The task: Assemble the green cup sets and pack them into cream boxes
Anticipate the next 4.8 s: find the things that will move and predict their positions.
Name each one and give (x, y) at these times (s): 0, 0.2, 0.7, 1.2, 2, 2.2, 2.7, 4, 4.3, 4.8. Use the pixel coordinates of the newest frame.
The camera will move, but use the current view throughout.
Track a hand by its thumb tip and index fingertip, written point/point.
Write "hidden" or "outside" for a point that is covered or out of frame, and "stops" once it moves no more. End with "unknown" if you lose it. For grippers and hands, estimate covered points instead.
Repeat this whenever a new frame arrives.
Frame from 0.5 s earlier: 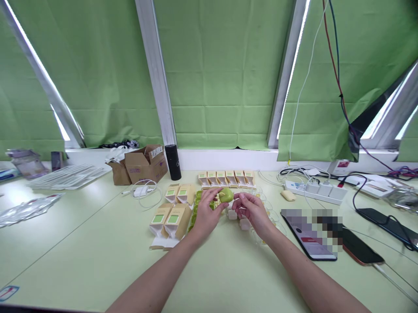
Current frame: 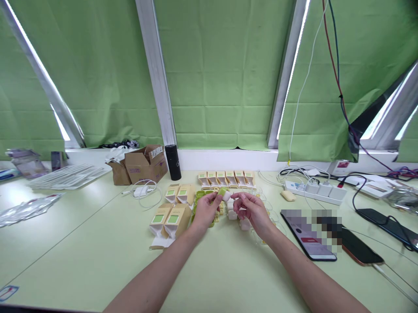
green lid with white insert: (224, 194) (222, 192) (215, 189) (214, 188) (213, 188) (212, 187) (213, 188) (219, 189) (221, 192) (224, 195)
clear plastic cup: (261, 237) (261, 237) (262, 237) (250, 237) (229, 215) (226, 197) (229, 198) (230, 197) (228, 198) (228, 200)
left hand: (224, 194)/(224, 200) (221, 193)/(223, 201) (212, 188)/(215, 195) (212, 188)/(215, 195) (212, 189)/(215, 195) (210, 188)/(214, 194) (211, 188)/(214, 195) (219, 191)/(220, 199) (222, 193)/(222, 197) (226, 195)/(224, 197)
right hand: (240, 194)/(232, 199) (244, 190)/(239, 196) (260, 221)/(256, 221) (255, 240)/(252, 248) (226, 222)/(224, 208) (231, 193)/(230, 188) (230, 197)/(235, 191) (239, 192)/(235, 192) (237, 194)/(235, 193) (230, 200)/(234, 193)

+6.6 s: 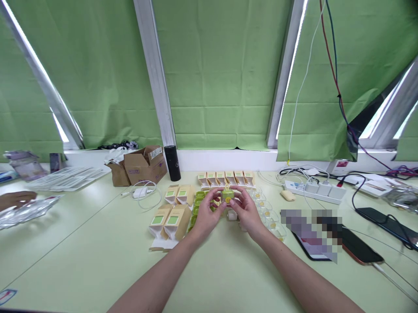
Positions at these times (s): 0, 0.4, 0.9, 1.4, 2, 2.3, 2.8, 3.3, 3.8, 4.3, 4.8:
green lid with white insert: (228, 194) (229, 194) (234, 190) (235, 190) (227, 195) (226, 199) (226, 207) (228, 224) stops
clear plastic cup: (228, 200) (229, 199) (235, 196) (235, 196) (231, 199) (231, 200) (227, 212) (228, 232) stops
left hand: (228, 202)/(224, 191) (228, 202)/(223, 189) (229, 204)/(224, 191) (229, 202)/(224, 190) (231, 205)/(223, 187) (233, 206)/(227, 191) (230, 217)/(228, 202) (231, 237)/(228, 225) (233, 237)/(227, 221) (201, 191)/(203, 185) (206, 188)/(203, 184)
right hand: (228, 200)/(230, 190) (232, 198)/(231, 189) (239, 195)/(238, 189) (240, 194)/(240, 190) (232, 202)/(238, 186) (229, 206)/(235, 186) (249, 190)/(249, 185) (247, 191)/(248, 186) (246, 192)/(246, 187) (246, 193)/(245, 188) (245, 193)/(243, 189)

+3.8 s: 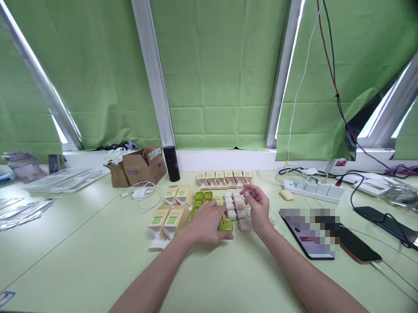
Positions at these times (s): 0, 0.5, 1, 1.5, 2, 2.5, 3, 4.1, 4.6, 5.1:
cream box with green label: (201, 179) (201, 179) (202, 179) (202, 172) (232, 185) (236, 184) (228, 197) (211, 192) (213, 187) (220, 193)
left hand: (232, 237)/(226, 221) (200, 191)/(202, 186) (205, 189)/(202, 184) (201, 183)/(200, 179) (218, 216)/(228, 196) (222, 199)/(219, 183) (214, 203)/(223, 190) (215, 201)/(208, 186) (209, 190)/(203, 183) (214, 191)/(209, 187)
right hand: (245, 192)/(245, 187) (244, 193)/(243, 188) (243, 193)/(242, 189) (239, 193)/(238, 190) (231, 194)/(229, 192) (231, 196)/(235, 187) (238, 205)/(234, 184) (241, 198)/(237, 188) (238, 199)/(235, 187) (234, 202)/(225, 192)

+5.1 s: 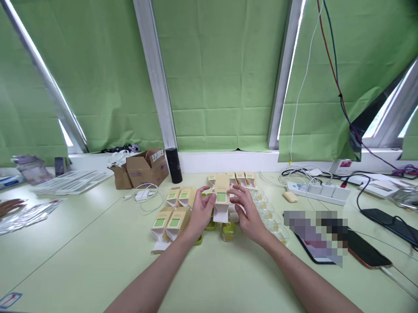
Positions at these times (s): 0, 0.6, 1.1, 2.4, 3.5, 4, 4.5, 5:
left hand: (217, 192)/(211, 189) (221, 203)/(218, 189) (221, 202)/(220, 190) (224, 208)/(221, 190) (225, 207)/(223, 191) (221, 204)/(220, 192) stops

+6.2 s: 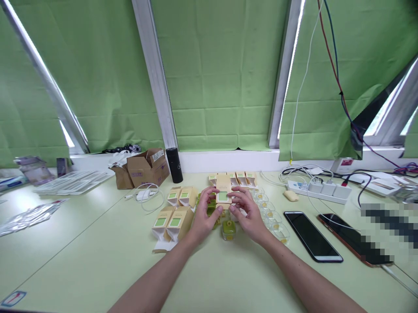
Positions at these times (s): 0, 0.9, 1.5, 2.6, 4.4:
green lid with white insert: (229, 226) (229, 226) (229, 226) (229, 226) (245, 202)
clear plastic cup: (229, 236) (229, 236) (229, 236) (229, 236) (244, 211)
cream box with green label: (223, 193) (223, 193) (223, 192) (226, 184) hidden
right hand: (231, 205)/(227, 198) (230, 206)/(227, 197) (231, 203)/(227, 198) (229, 207)/(223, 200) (245, 208)/(245, 200)

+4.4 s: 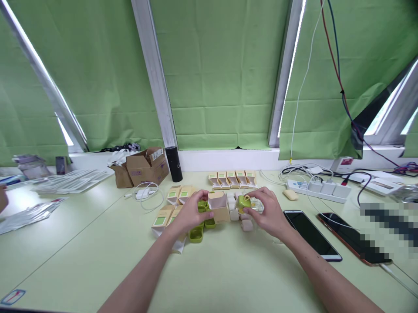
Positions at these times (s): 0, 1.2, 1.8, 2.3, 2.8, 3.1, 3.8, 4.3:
green lid with white insert: (244, 201) (247, 194) (233, 208) (235, 207) (232, 214) (229, 218) (228, 221) (228, 222)
clear plastic cup: (244, 210) (242, 198) (226, 213) (229, 211) (227, 220) (226, 223) hidden hidden
right hand: (244, 207)/(245, 199) (249, 202)/(249, 189) (237, 217)/(232, 203) (238, 214)/(234, 202) (237, 221)/(232, 210) (236, 225)/(231, 215) (234, 226)/(230, 224) (234, 218)/(230, 222)

